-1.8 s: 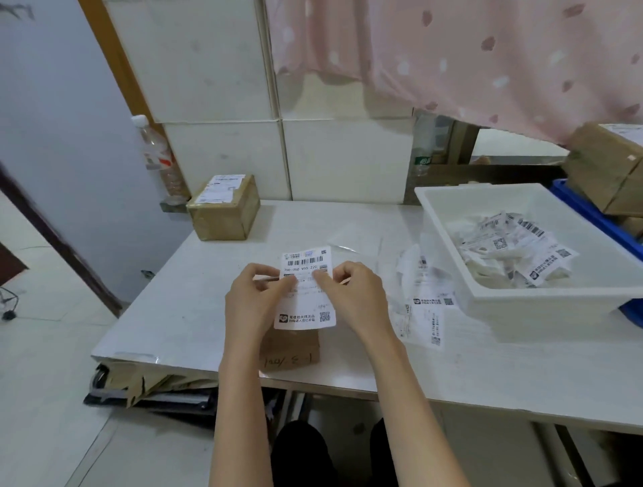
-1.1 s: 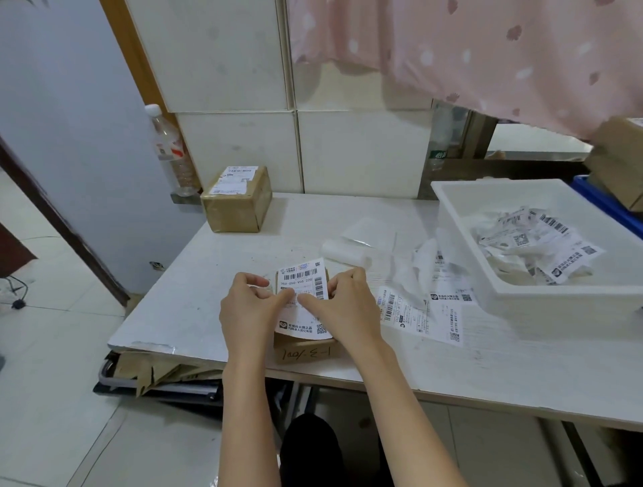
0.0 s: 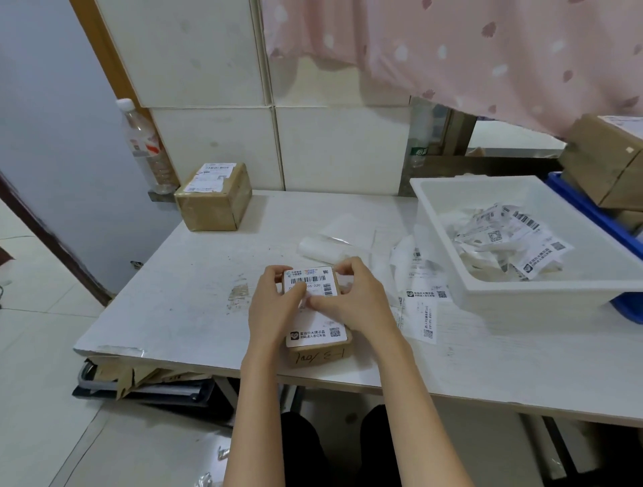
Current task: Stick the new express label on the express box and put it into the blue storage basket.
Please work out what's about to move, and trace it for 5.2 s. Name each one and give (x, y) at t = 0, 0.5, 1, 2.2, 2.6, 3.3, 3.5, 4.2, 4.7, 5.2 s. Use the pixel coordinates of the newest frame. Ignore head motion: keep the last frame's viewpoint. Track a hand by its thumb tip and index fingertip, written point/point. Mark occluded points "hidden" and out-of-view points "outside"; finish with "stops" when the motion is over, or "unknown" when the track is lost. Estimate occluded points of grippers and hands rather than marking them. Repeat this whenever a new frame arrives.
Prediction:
new white express label: (313, 306) (324, 315) (324, 314) (317, 302) (314, 289) (493, 188) outside outside outside outside
small flat cardboard box with handwriting: (316, 320) (328, 328) (328, 327) (321, 317) (318, 302) (511, 205) outside outside outside outside
left hand: (304, 286)/(296, 269) (326, 273)/(315, 277) (306, 278)/(305, 274) (321, 321)/(305, 294) (316, 303)/(300, 274) (491, 208)/(458, 195) outside/(593, 163) outside outside outside
right hand: (300, 298)/(330, 273) (336, 277)/(345, 281) (328, 274)/(338, 274) (334, 341)/(331, 303) (325, 315)/(337, 261) (520, 205)/(525, 206) outside outside outside outside

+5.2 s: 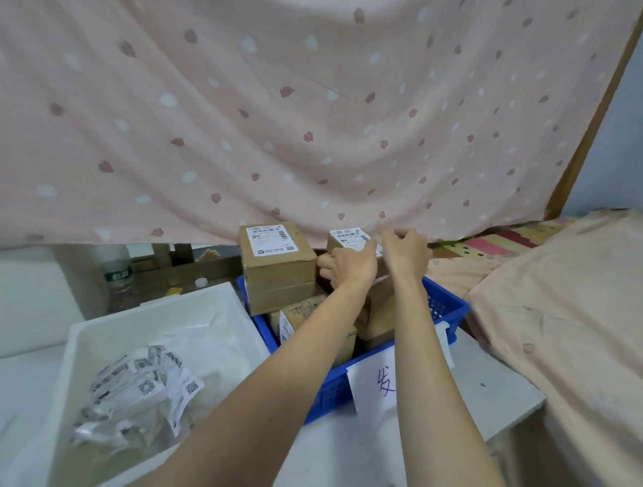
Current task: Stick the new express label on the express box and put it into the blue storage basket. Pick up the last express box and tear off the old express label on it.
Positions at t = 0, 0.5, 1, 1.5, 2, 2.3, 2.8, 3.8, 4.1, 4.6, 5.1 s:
small flat cardboard box with handwriting: (352, 248) (281, 256) stops
left hand: (369, 237)/(338, 251) (27, 255)/(18, 264) outside outside outside outside outside outside outside outside outside
right hand: (381, 220)/(391, 230) (86, 240)/(107, 247) outside outside outside outside outside outside outside outside outside

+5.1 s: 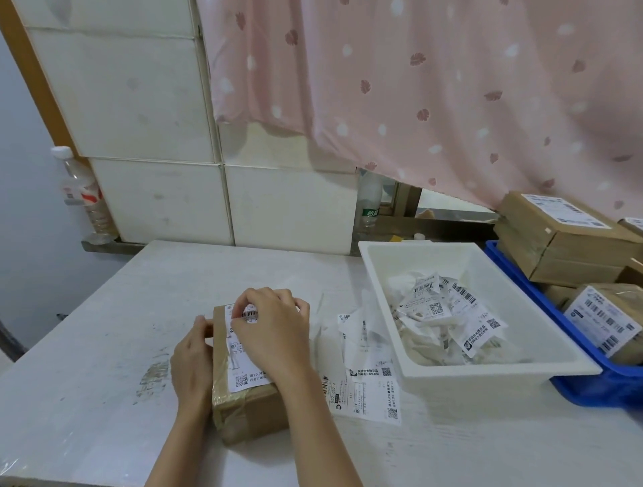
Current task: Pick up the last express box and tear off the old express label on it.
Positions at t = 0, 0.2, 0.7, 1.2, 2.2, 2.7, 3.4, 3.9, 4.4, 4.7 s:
old white express label: (241, 351) (241, 351) (242, 354) (240, 355) (242, 358) (242, 359) (244, 353) (251, 363) stops
left hand: (206, 317)/(217, 345) (202, 322)/(212, 349) (205, 322)/(220, 343) (212, 326)/(229, 327) (204, 316)/(228, 319) (205, 315)/(229, 321) (206, 316)/(230, 330) (206, 316)/(231, 328) (207, 318)/(232, 329) (208, 317)/(227, 342)
right hand: (239, 311)/(233, 309) (236, 311)/(225, 293) (237, 308)/(222, 299) (238, 309)/(215, 301) (212, 312)/(226, 310) (225, 305)/(231, 309) (246, 291)/(240, 309) (233, 304)/(234, 315) (234, 299)/(242, 308) (247, 307)/(249, 324)

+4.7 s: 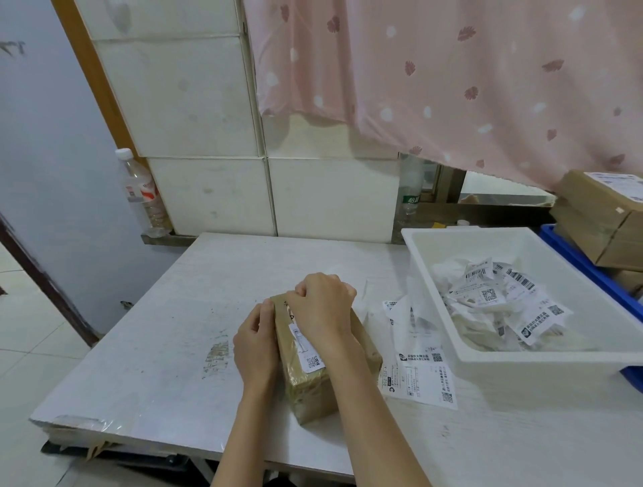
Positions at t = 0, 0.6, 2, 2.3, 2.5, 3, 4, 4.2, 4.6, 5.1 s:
old white express label: (304, 343) (310, 331) (312, 330) (314, 328) (317, 329) (311, 330) (313, 334) (314, 334) stops
right hand: (299, 292)/(304, 308) (299, 290)/(290, 295) (310, 288)/(309, 294) (321, 292)/(322, 259) (335, 293)/(329, 292) (314, 301)/(293, 257) (305, 298)/(296, 293) (309, 291)/(304, 294) (343, 286)/(339, 277) (330, 283)/(326, 285)

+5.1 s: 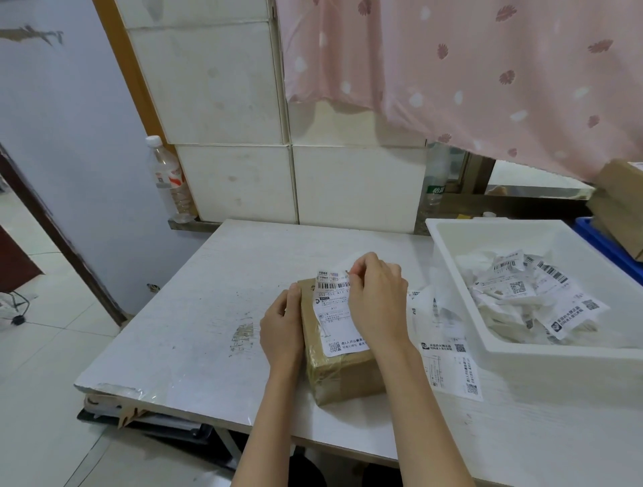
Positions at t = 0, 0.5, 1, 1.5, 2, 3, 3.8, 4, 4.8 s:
old white express label: (338, 314) (336, 312) (338, 313) (338, 314) (337, 312) (335, 313) (330, 310) (330, 302) (339, 309)
left hand: (290, 283)/(308, 309) (291, 282)/(310, 305) (291, 282)/(309, 310) (291, 282)/(309, 314) (292, 281)/(307, 313) (293, 281)/(307, 316) (293, 281)/(305, 320) (295, 282)/(299, 319) (294, 281)/(295, 320)
right hand: (355, 270)/(351, 271) (352, 273)/(352, 259) (359, 282)/(356, 286) (353, 289)/(347, 285) (342, 295)/(351, 280) (346, 289)/(348, 282) (318, 297)/(334, 289) (313, 314)/(328, 317) (338, 297)/(344, 317)

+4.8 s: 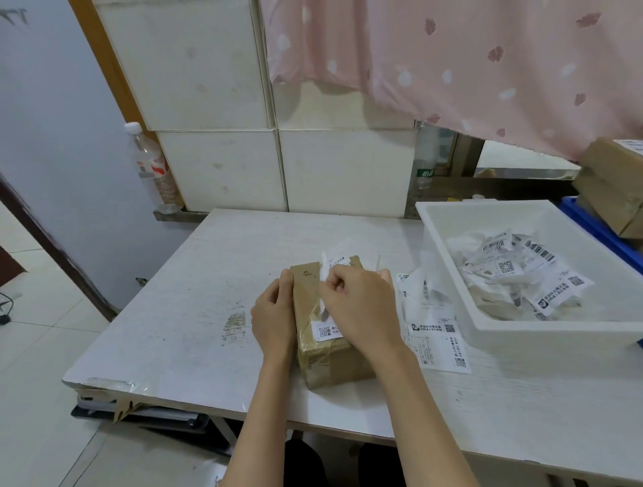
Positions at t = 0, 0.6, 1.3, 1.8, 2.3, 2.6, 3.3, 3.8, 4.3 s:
right hand: (330, 282)/(335, 302) (319, 283)/(332, 283) (318, 323)/(320, 328) (312, 337)/(315, 332) (323, 329)/(321, 326) (315, 340)/(316, 337) (315, 337)/(315, 333) (312, 333)/(313, 333) (313, 324)/(318, 331)

